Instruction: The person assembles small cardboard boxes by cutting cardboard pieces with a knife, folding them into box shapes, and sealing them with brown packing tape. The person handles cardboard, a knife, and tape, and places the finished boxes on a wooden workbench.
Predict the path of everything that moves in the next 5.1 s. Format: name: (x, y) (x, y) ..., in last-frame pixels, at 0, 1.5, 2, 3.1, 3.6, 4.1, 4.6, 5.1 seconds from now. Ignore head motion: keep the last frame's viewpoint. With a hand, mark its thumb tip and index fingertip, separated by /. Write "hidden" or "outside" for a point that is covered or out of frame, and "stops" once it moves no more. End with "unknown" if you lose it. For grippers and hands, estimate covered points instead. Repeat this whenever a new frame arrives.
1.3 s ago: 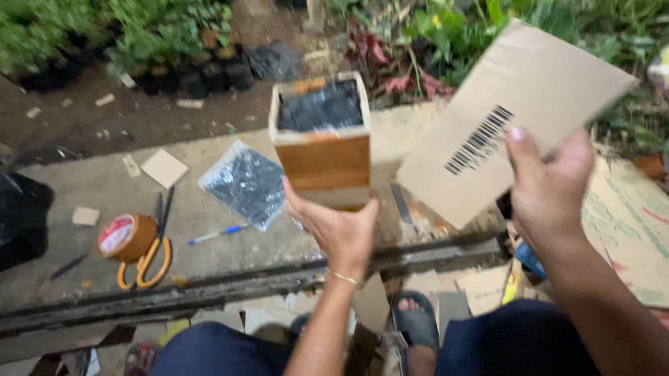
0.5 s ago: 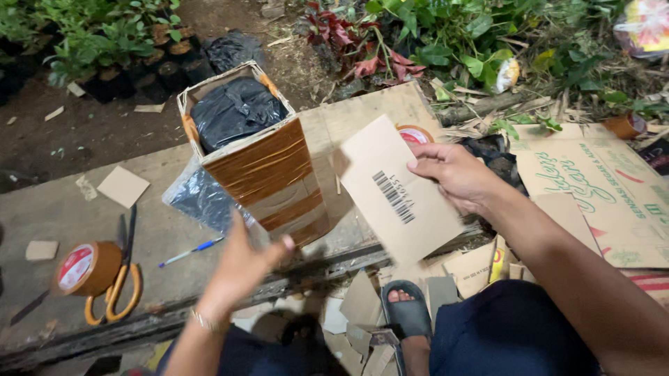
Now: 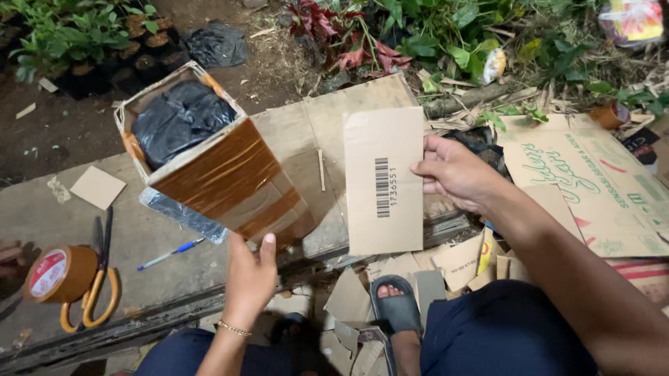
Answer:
cardboard piece with barcode and digits 1736: (384, 181) (372, 255) (429, 198) (392, 193) (392, 193) (386, 197) stops
knife with dark blade: hidden hidden (493, 128) (404, 177) (398, 179) (377, 177) (373, 173) (380, 181)
left hand: (273, 233)/(243, 209) (340, 266)/(328, 264) (381, 205)/(407, 173) (367, 195)/(368, 193) (362, 198)/(363, 195) stops
right hand: (415, 169)/(405, 154) (420, 228)/(404, 213) (483, 154)/(494, 137) (405, 202)/(405, 208) (403, 210)/(407, 220) (390, 202)/(400, 212) (388, 197)/(397, 205) (389, 206)/(398, 214)

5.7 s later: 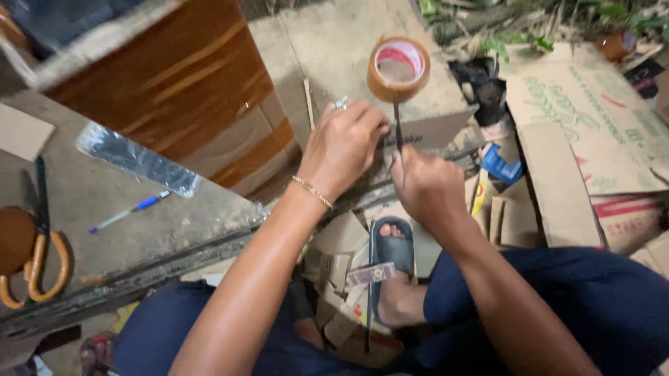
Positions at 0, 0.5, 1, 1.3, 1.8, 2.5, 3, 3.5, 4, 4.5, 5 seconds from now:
cardboard piece with barcode and digits 1736: (402, 136) (411, 133) (415, 131) (411, 134) (415, 136) (421, 131) (418, 131) (417, 127) (416, 127) (416, 140) (416, 127)
knife with dark blade: (398, 127) (398, 107) (399, 122) (397, 139) (406, 152) (396, 139) (397, 152) (401, 152) (398, 145) (398, 160) (404, 176)
left hand: (381, 127)/(376, 124) (389, 132)/(386, 131) (388, 129)/(385, 127) (389, 125)/(383, 124) (392, 124)/(387, 122) (404, 118)/(398, 115) (406, 116)/(398, 115) (404, 124)/(393, 125) (401, 130)/(390, 123) (394, 132)/(391, 126) (398, 136)/(392, 128)
right hand: (395, 158)/(407, 166) (398, 139)/(411, 150) (395, 152)/(405, 159) (394, 170)/(404, 176) (409, 176)/(420, 191) (397, 146)/(405, 157) (395, 169)/(403, 181) (405, 176)/(415, 192) (397, 166)/(406, 175) (398, 182)/(408, 192) (412, 209)/(422, 219)

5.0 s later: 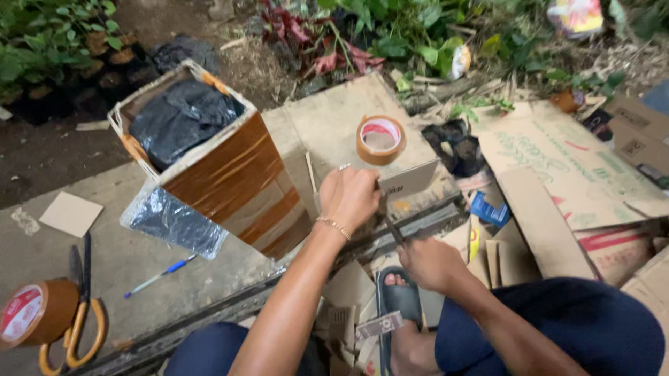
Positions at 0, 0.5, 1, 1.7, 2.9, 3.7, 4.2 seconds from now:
cardboard piece with barcode and digits 1736: (393, 186) (417, 197) (399, 183) (383, 201) (372, 197) (383, 197) (380, 198)
knife with dark blade: (393, 228) (475, 162) (446, 182) (440, 181) (386, 161) (399, 161) (391, 161)
left hand: (379, 194)/(375, 188) (403, 199)/(402, 199) (379, 190)/(375, 183) (374, 208)/(367, 202) (364, 204)/(363, 200) (364, 196)/(381, 182) (368, 198)/(382, 185)
right hand: (402, 255)/(414, 265) (474, 185)/(444, 191) (442, 205)/(418, 208) (424, 203)/(423, 215) (388, 190)/(397, 197) (398, 188)/(406, 194) (391, 187)/(400, 194)

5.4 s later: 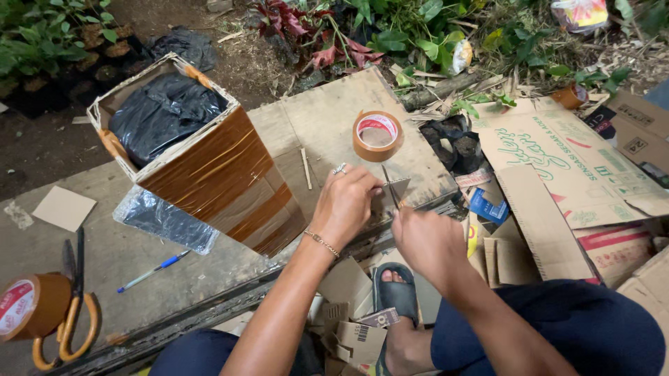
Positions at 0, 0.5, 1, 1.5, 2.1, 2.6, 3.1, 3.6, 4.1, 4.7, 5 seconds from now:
cardboard piece with barcode and digits 1736: (384, 200) (382, 195) (386, 197) (388, 192) (393, 190) stops
knife with dark blade: (391, 189) (389, 182) (391, 204) (393, 211) (388, 199) (394, 211) (391, 202) (389, 209) (389, 213) (386, 207) (398, 221)
left hand: (372, 191)/(376, 188) (377, 186)/(377, 184) (376, 186)/(377, 183) (383, 180)/(382, 181) (389, 187)/(385, 182) (391, 189)/(385, 185) (391, 192)/(383, 186) stops
right hand: (396, 216)/(408, 229) (387, 200)/(398, 211) (390, 226)/(400, 233) (395, 235)/(407, 244) (395, 206)/(399, 215) (395, 228)/(406, 242) (392, 210)/(400, 219) (392, 221)/(402, 235) (391, 227)/(402, 240) (393, 220)/(399, 225) (405, 243)/(419, 250)

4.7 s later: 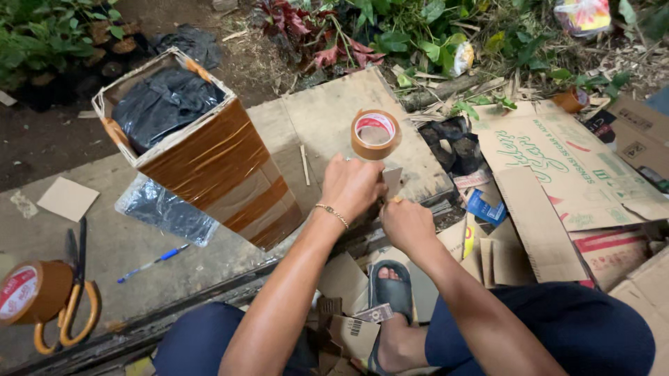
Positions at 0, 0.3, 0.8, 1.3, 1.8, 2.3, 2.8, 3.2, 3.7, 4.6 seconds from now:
tall cardboard box wrapped in brown tape: (197, 155) (197, 155) (197, 155) (197, 155) (212, 168) (220, 174) (289, 243) (304, 245) (290, 245) (287, 233)
cardboard piece with barcode and digits 1736: (389, 183) (391, 183) (349, 249) (397, 194) (245, 79) (232, 108) (319, 223) (330, 228) (318, 235) (293, 222)
knife with dark blade: (384, 201) (395, 215) (458, 161) (440, 150) (330, 88) (273, 34) (381, 113) (400, 132) (394, 152) (370, 65)
left hand: (384, 189)/(375, 183) (386, 188)/(378, 181) (343, 226)/(339, 235) (348, 212)/(329, 182) (130, 168)/(79, 47) (232, 220)/(118, 129) (318, 311)/(173, 216) (325, 329)/(196, 226) (299, 327)/(178, 216) (303, 301)/(167, 196)
right hand: (390, 213)/(396, 219) (401, 236)/(414, 244) (450, 185)/(448, 206) (439, 170)/(420, 187) (312, 95)/(276, 93) (280, 58)/(267, 90) (383, 172)/(372, 209) (396, 189)/(387, 223) (388, 200)/(382, 235) (340, 125)/(312, 136)

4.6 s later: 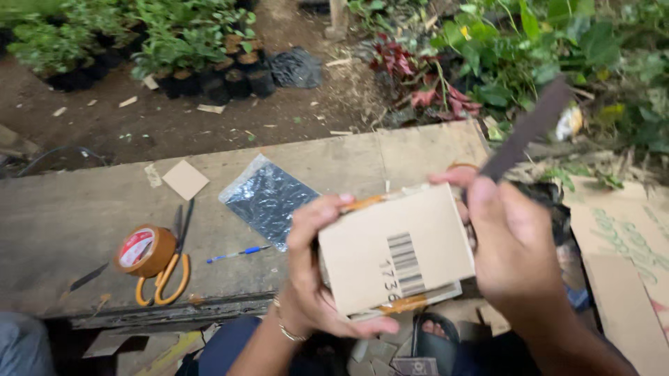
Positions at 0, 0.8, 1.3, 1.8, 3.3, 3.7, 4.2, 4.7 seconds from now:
tall cardboard box wrapped in brown tape: (387, 256) (304, 156) (321, 176) (321, 176) (321, 176) (321, 176) (353, 164) (402, 259)
cardboard piece with barcode and digits 1736: (396, 249) (588, 263) (646, 288) (498, 338) (498, 338) (498, 338) (498, 338) hidden
cardboard piece with partial barcode: outside outside outside hidden hidden (435, 207) (478, 134) (509, 191)
knife with dark blade: (525, 133) (636, 198) outside (590, 239) (531, 222) (531, 166) (571, 89) (630, 132)
left hand: (399, 325)/(327, 202) (282, 173)/(242, 145) (421, 313)/(416, 293) outside outside/(432, 372) (437, 226)/(428, 212) (362, 175)/(297, 88) (410, 336)/(343, 209)
right hand: (478, 179)/(441, 179) (647, 212)/(633, 205) outside (601, 263)/(617, 278) (549, 245)/(536, 244) (531, 217)/(493, 229) (539, 156)/(508, 161) (609, 201)/(553, 198)

